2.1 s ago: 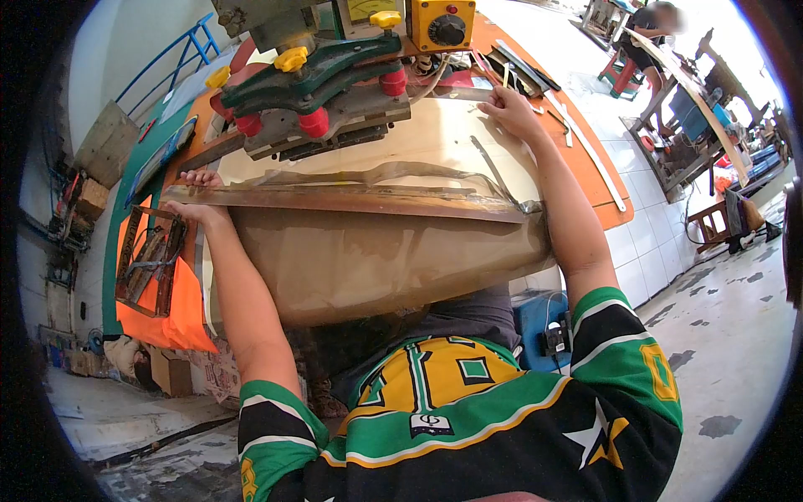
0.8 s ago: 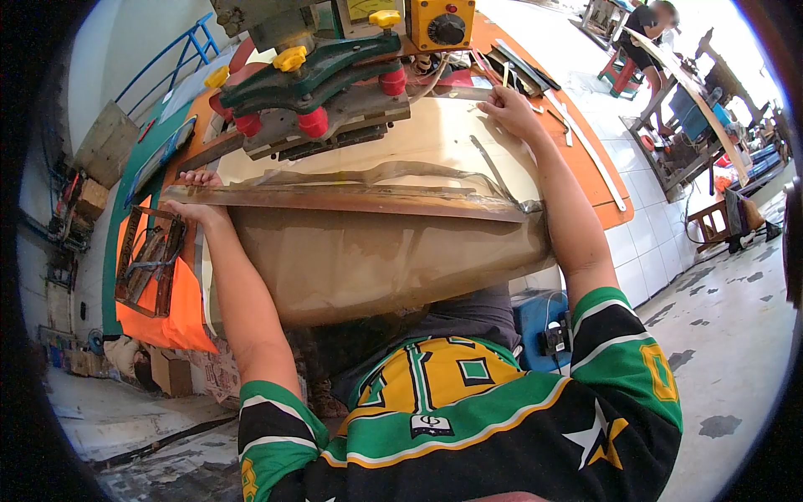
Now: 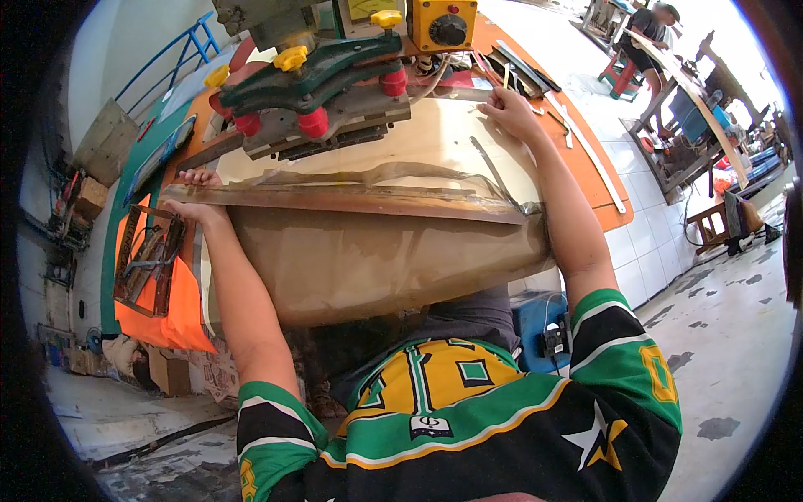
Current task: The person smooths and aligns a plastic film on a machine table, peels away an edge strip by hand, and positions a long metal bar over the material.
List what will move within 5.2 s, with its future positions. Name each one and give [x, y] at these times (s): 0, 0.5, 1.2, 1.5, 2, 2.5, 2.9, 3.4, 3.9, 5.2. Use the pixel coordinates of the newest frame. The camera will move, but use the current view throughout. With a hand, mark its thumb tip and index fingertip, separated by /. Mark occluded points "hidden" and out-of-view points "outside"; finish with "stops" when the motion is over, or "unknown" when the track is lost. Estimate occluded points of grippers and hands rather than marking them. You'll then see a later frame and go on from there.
thin brown tape strip: [493, 169] [493, 169] [493, 169] [493, 169] [493, 169] [493, 169] [493, 169] [495, 175] [488, 173] [469, 129]
right hand: [479, 108]/[495, 108] [479, 107]/[495, 107] [571, 85]/[562, 128] [595, 501]/[540, 418] outside/[529, 421] [645, 393]/[573, 331] [518, 35]/[524, 59] [480, 143]/[475, 134] [480, 134]/[485, 135] [475, 124]/[477, 121]

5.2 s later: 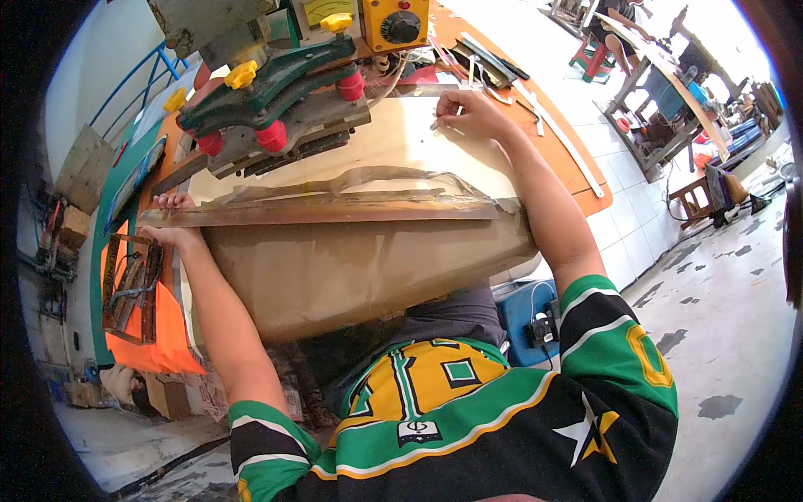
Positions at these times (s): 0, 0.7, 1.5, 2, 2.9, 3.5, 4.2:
thin brown tape strip: [435, 125] [432, 124] [433, 120] [433, 119] [436, 106] [431, 103] [442, 86]
right hand: [441, 121]/[443, 117] [439, 123]/[435, 118] [444, 117]/[441, 113] [449, 119]/[447, 115] [445, 105]/[443, 106] [440, 96]/[447, 110] [452, 81]/[450, 90]

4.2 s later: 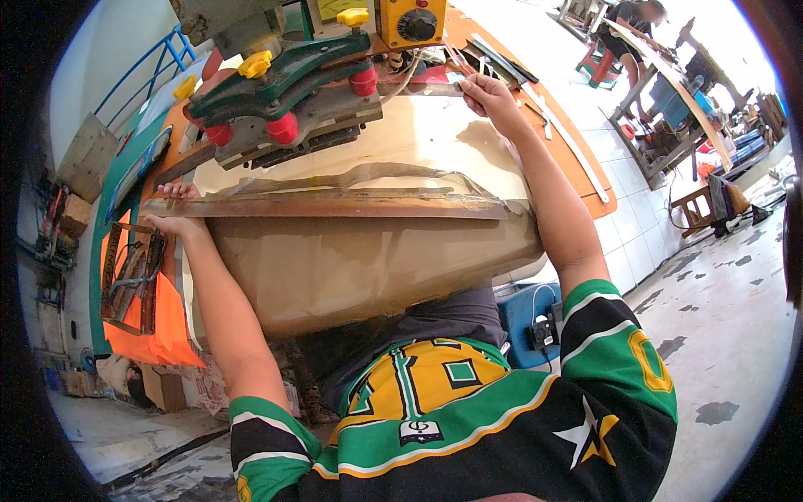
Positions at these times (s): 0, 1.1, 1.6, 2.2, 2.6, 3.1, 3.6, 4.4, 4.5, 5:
right hand: [463, 82]/[461, 91] [473, 76]/[470, 78] [475, 73]/[474, 77] [464, 79]/[462, 80] [461, 83]/[460, 81] [462, 83]/[460, 85] [465, 81]/[464, 91] [491, 80]/[493, 71] [491, 80]/[491, 72] [476, 103]/[480, 102]

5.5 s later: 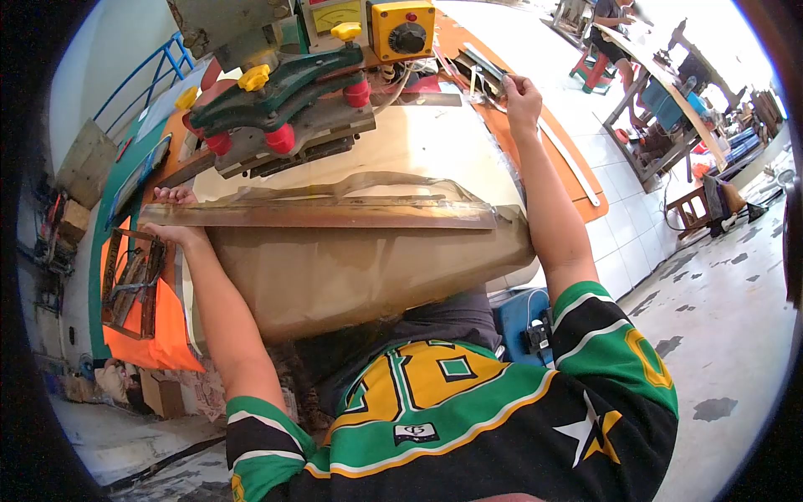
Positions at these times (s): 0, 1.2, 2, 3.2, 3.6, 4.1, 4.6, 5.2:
left hand: [142, 230]/[155, 187] [140, 233]/[156, 190] [143, 229]/[156, 189] [138, 235]/[150, 184] [136, 236]/[142, 184] [138, 232]/[139, 180] [140, 227]/[154, 193] [135, 225]/[154, 198]
right hand: [506, 76]/[505, 78] [453, 102]/[458, 108] [434, 121]/[445, 128] [447, 115]/[455, 91] [454, 107]/[456, 95] [458, 104]/[459, 100] stops

